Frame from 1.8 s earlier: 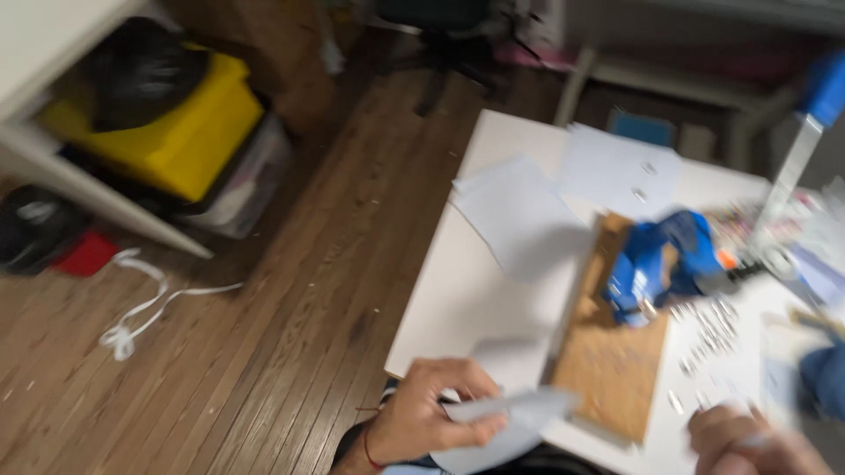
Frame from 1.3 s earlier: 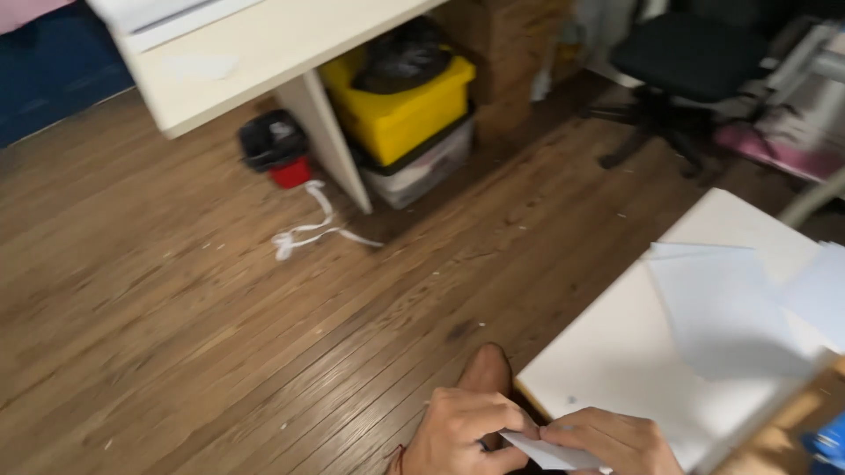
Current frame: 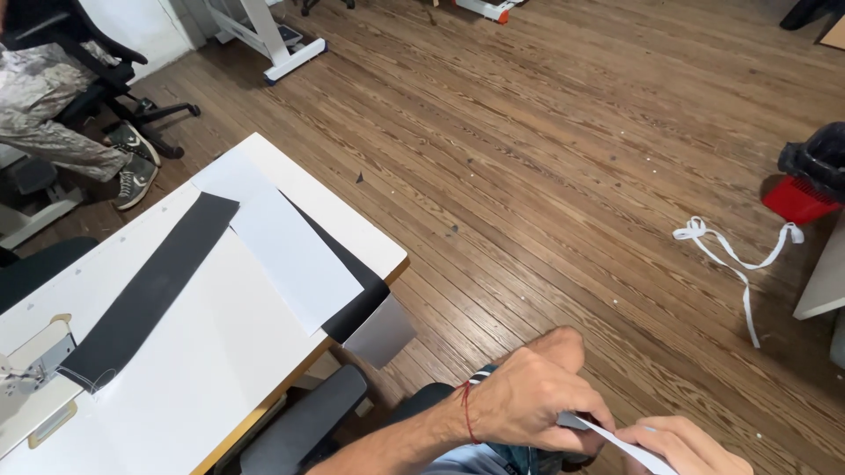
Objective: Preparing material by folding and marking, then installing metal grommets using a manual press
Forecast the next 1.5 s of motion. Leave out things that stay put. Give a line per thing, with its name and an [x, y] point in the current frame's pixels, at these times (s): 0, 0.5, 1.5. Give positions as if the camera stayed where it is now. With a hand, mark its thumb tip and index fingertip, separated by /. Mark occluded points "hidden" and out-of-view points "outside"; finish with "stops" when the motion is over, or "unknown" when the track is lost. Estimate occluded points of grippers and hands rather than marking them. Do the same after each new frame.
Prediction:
white sheet with two punched holes: [623, 446] outside outside
left hand: [597, 436]/[609, 425] outside/[643, 474] outside
right hand: [625, 438]/[613, 442] outside outside

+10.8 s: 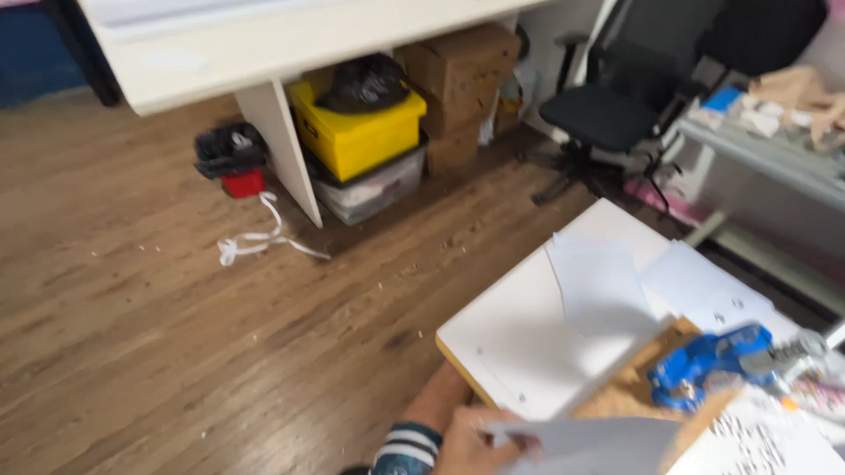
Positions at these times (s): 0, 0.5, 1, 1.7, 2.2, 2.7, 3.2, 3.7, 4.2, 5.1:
white sheet with two punched holes: [594, 446] [565, 442] [540, 438] [538, 324] [562, 347] [536, 379] [571, 397] [541, 370] [540, 344] [543, 343]
small metal grommet: hidden hidden hidden hidden hidden hidden outside [651, 416] [527, 349] hidden
left hand: [527, 440]/[536, 450] outside/[559, 469] [494, 397]/[514, 401] [489, 351]/[486, 361] [513, 364]/[517, 359] [508, 371]/[493, 327] [528, 394]/[549, 369] [527, 343]/[518, 337] [517, 349]/[512, 358] [511, 399]/[529, 333]

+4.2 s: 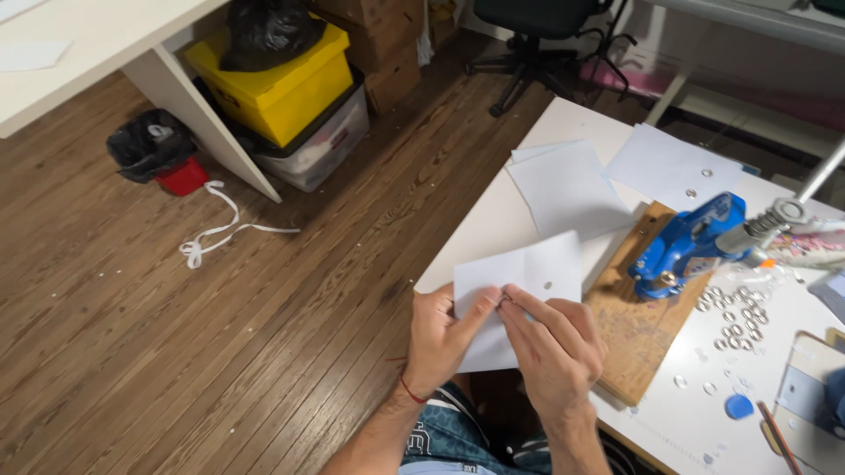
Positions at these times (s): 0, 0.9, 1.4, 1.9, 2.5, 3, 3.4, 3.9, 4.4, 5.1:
white sheet with two punched holes: [518, 284] [518, 285] [516, 275] [479, 297] [491, 382] [530, 372] [541, 369] [551, 369] stops
small metal grommet: [504, 294] hidden hidden hidden [509, 373] [546, 352] [548, 352] [553, 356] stops
left hand: [495, 295]/[493, 303] [492, 364]/[501, 281] [516, 392]/[537, 316] [501, 349]/[505, 336] [501, 387]/[493, 349] [533, 357]/[529, 320] [531, 359]/[531, 330] [541, 365]/[543, 326] stops
right hand: [501, 303]/[506, 301] [522, 314]/[511, 308] [548, 310]/[547, 290] [514, 345]/[523, 302] [520, 371]/[525, 325] [558, 349]/[576, 325] [558, 351]/[574, 307] [562, 353]/[586, 302] stops

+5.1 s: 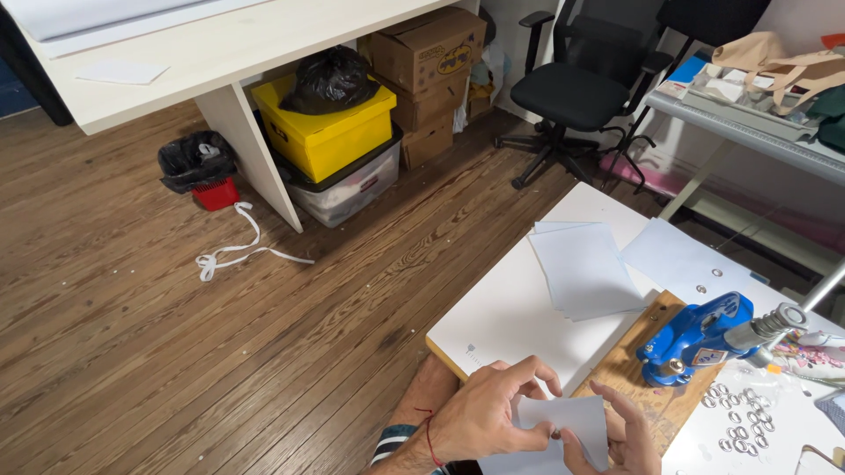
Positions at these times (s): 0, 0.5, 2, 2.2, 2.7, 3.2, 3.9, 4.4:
white sheet with two punched holes: [554, 443] [557, 443] [612, 424] [620, 423] [628, 404] [629, 401] [637, 399] [640, 403]
small metal grommet: [556, 433] [560, 433] [656, 380] [662, 382] [666, 375] [670, 368] hidden hidden
left hand: [549, 434]/[553, 398] [552, 432]/[553, 396] [653, 377]/[664, 370] [663, 377]/[671, 367] [668, 361]/[679, 348] [663, 363]/[670, 355] [665, 370]/[659, 360] [663, 372]/[660, 363]
right hand: [566, 435]/[597, 385] [569, 433]/[604, 385] [666, 381]/[672, 372] [671, 382]/[688, 371] [679, 368]/[699, 362] [681, 372]/[694, 366] outside outside

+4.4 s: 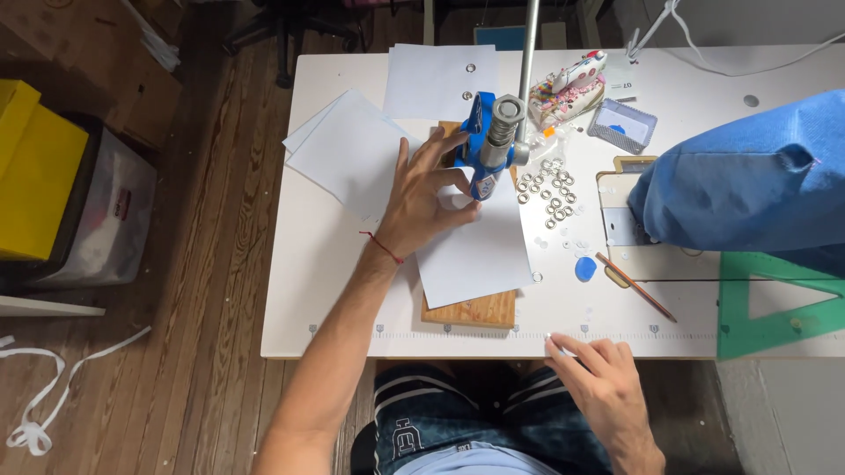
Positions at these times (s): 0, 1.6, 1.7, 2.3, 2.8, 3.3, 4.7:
white sheet with two punched holes: [475, 251] [457, 253] [457, 256] [468, 252] [468, 249] [468, 256] [459, 229]
blue manual grommet press with lever: [491, 145] [491, 145] [491, 145] [497, 147] [466, 143] [451, 164] [400, 108]
small translucent washer: [549, 338] [480, 208] hidden hidden hidden hidden hidden
left hand: [475, 209]/[468, 203] [474, 203]/[471, 199] [479, 208]/[471, 199] [485, 214]/[476, 205] [483, 212]/[474, 203] [480, 215]/[474, 209] [436, 210]/[413, 163]
right hand: [550, 357]/[551, 346] [487, 216]/[511, 209] [490, 218]/[518, 210] outside outside outside/[598, 113] [567, 133]/[584, 244]

